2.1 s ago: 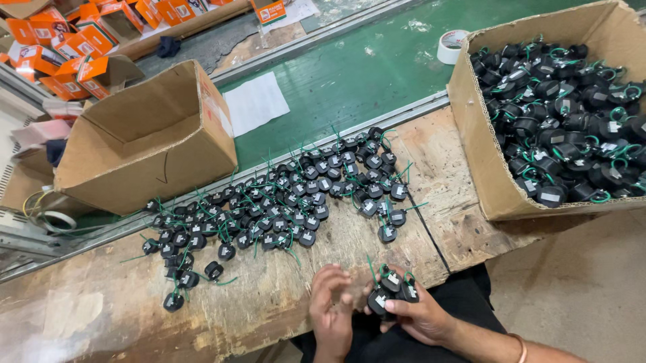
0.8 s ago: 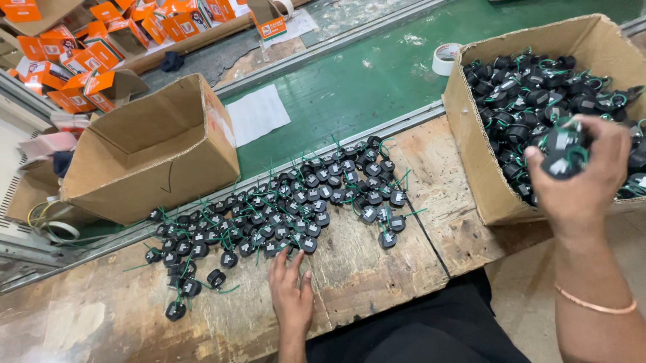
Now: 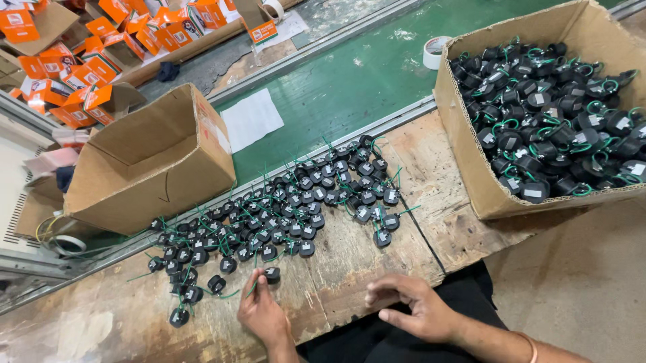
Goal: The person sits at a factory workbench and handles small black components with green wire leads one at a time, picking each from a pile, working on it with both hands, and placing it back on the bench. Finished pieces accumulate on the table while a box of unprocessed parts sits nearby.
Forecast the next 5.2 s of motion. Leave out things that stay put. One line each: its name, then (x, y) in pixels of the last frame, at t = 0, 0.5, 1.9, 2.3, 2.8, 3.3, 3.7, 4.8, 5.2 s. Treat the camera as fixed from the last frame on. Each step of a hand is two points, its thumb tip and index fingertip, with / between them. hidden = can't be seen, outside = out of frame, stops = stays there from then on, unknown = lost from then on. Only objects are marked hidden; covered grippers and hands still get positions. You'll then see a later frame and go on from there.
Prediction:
black component with green lead: (272, 274) (369, 314) (382, 313) hidden hidden hidden hidden hidden hidden
black component with green lead: (292, 247) (292, 247) (318, 261) (378, 303) (378, 308) (386, 297) (387, 304) hidden hidden
black component with green lead: (306, 248) (306, 248) (306, 248) (306, 248) (306, 248) (306, 248) (302, 253) (394, 312) (397, 313)
left hand: (264, 275)/(258, 267) (362, 297)/(359, 289) (319, 265)/(315, 260) (373, 299)/(368, 289) (374, 314)/(365, 309) (284, 275)/(274, 271) (304, 267)/(305, 260) (304, 254)/(290, 245) (305, 267)/(296, 261)
right hand: (379, 313)/(366, 285) (372, 329)/(356, 303) (381, 324)/(366, 315) (377, 321)/(365, 282) (372, 325)/(375, 301) (378, 310)/(371, 286) (375, 315)/(366, 304) (375, 331)/(387, 313) (377, 331)/(387, 317)

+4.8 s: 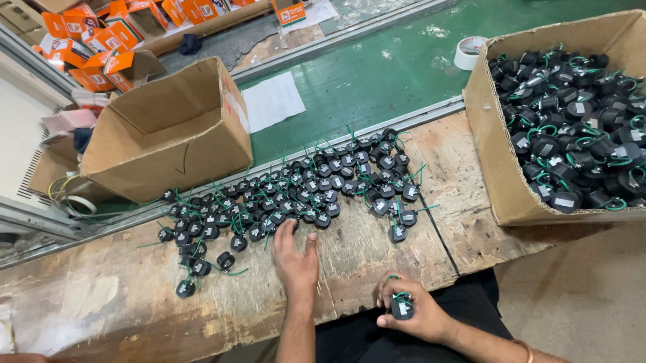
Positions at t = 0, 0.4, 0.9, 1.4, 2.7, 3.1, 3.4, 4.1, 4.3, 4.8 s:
black component with green lead: (402, 307) (405, 309) (413, 298) (397, 317) (406, 311) (411, 303) (416, 286) (410, 303) (415, 298) (418, 285)
black component with green lead: hidden (305, 252) (296, 256) (380, 307) (383, 310) (387, 302) (397, 272) (389, 298) (394, 292) (401, 272)
black component with green lead: hidden (323, 221) (323, 221) (323, 221) hidden (315, 255) (341, 287) (375, 314) (379, 308) (385, 289)
black component with green lead: hidden hidden hidden hidden hidden (319, 236) (319, 236) (319, 236) (319, 236) (329, 246)
left hand: (312, 241)/(299, 231) (311, 254)/(303, 247) (292, 269)/(289, 267) (370, 288)/(364, 273) (337, 239)/(322, 217) (324, 255)/(313, 243) (332, 280)/(326, 270) (380, 304)/(358, 290) (351, 287)/(339, 284) (324, 242)/(324, 237)
right hand: (377, 324)/(391, 308) (379, 325)/(391, 312) (383, 309)/(386, 294) (373, 336)/(365, 293) (381, 327)/(374, 301) (385, 322)/(380, 297) (399, 294)/(388, 264) (384, 318)/(374, 290) (395, 312)/(385, 282) (400, 293)/(391, 262)

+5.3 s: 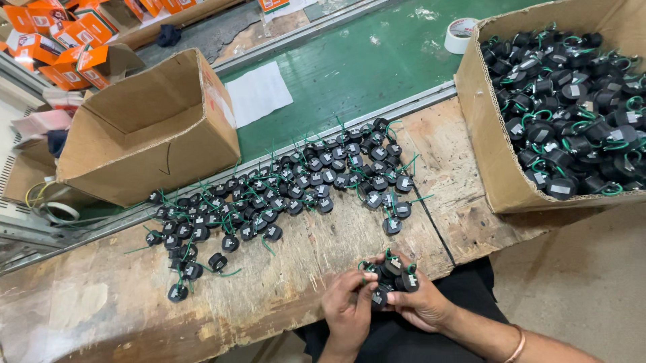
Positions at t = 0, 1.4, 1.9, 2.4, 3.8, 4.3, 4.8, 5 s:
left hand: (372, 281)/(367, 275) (285, 267)/(280, 261) (235, 278)/(228, 274) (203, 219)/(178, 203) (183, 183)/(160, 171) (267, 227)/(253, 217) (250, 269)/(232, 260) (282, 308)/(276, 291)
right hand: (390, 298)/(382, 258) (507, 36)/outside (491, 117)/(483, 98) (403, 304)/(397, 295) (346, 293)/(335, 283) (349, 326)/(329, 313) (346, 315)/(332, 306) (365, 309)/(358, 306)

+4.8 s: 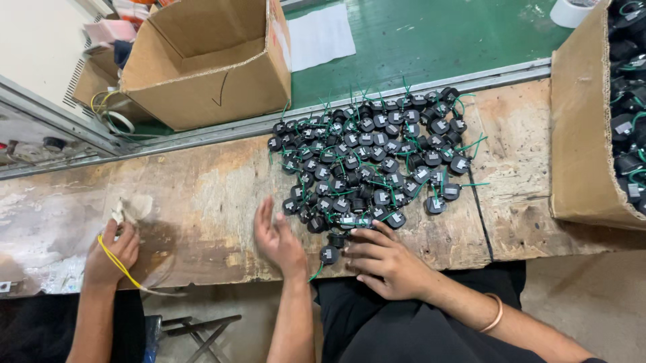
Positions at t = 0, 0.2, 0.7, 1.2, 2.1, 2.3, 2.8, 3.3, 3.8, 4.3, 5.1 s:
black component with green lead: (329, 254) (329, 254) (368, 269) (409, 284) (411, 282) (405, 274) hidden hidden hidden hidden hidden
black component with green lead: (336, 240) (336, 240) (336, 240) (336, 240) (377, 257) (386, 261) (409, 283) (406, 285) (412, 288) (414, 276) hidden
black component with green lead: hidden hidden hidden hidden hidden hidden hidden hidden hidden (310, 238) (399, 291)
left hand: (279, 213)/(264, 201) (302, 256)/(299, 240) (346, 271)/(344, 266) (406, 294)/(398, 286) (329, 251)/(329, 241) (371, 272)/(373, 268) (400, 282)/(389, 276) (338, 234)/(339, 224) (334, 233)/(334, 228) (305, 236)/(303, 231) (394, 279)/(377, 279)
right hand: (362, 278)/(350, 266) (382, 277)/(376, 273) (406, 305)/(392, 259) (403, 301)/(396, 280) (397, 291)/(388, 269) (392, 290)/(385, 252) (389, 294)/(391, 278) (398, 295)/(388, 273) (402, 293)/(394, 294) (398, 285)/(390, 275) (390, 306)/(391, 280)

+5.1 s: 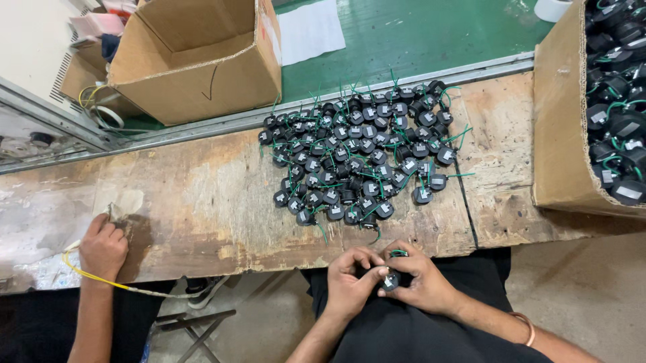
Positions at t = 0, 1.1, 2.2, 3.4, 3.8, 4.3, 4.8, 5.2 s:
black component with green lead: (390, 280) (411, 282) (418, 278) hidden hidden hidden hidden hidden
black component with green lead: hidden hidden hidden hidden (362, 193) (404, 264) (397, 280) (405, 274)
black component with green lead: hidden hidden hidden (350, 219) (350, 219) (350, 219) (350, 219) (370, 243)
left hand: (384, 268)/(368, 269) (317, 220)/(325, 209) (399, 265)/(380, 260) (340, 219)/(342, 209) (352, 187)/(358, 180) (390, 254)/(387, 249) (395, 277)/(389, 272) (358, 221)/(357, 206)
right hand: (381, 295)/(381, 270) (386, 294)/(400, 282) (392, 287)/(390, 262) (557, 191)/(574, 181) (397, 281)/(388, 257) (393, 277)/(388, 263) (391, 289)/(390, 267) (396, 280)/(391, 264)

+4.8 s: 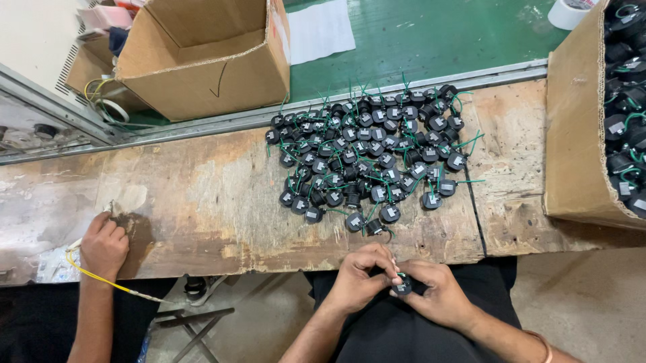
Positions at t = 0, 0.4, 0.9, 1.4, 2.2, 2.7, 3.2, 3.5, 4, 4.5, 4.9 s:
black component with green lead: (354, 222) (375, 247) (403, 283) (399, 289) (411, 264) hidden hidden hidden hidden hidden hidden
black component with green lead: (374, 227) (374, 227) (374, 227) (374, 227) (394, 268) (402, 281) (423, 287) (433, 275) (429, 287) (434, 294) (437, 294)
black component with green lead: hidden hidden hidden hidden hidden hidden hidden (379, 228) (408, 276) (412, 288) (412, 289)
left hand: (399, 282)/(393, 277) (363, 224)/(363, 209) (395, 272)/(399, 268) (404, 277)/(388, 271) (389, 264)/(396, 255) (397, 288)/(388, 275) (364, 192)/(369, 180) (367, 221)/(369, 215) (398, 284)/(395, 274) (405, 287)/(405, 281) (411, 278)/(412, 268)
right hand: (394, 294)/(394, 272) (400, 285)/(395, 269) (391, 295)/(390, 264) (391, 300)/(390, 278) (396, 288)/(393, 251) (391, 301)/(393, 281) (394, 300)/(408, 287) (405, 283)/(401, 251) (399, 294)/(398, 264) (404, 302)/(405, 276) (407, 295)/(408, 272)

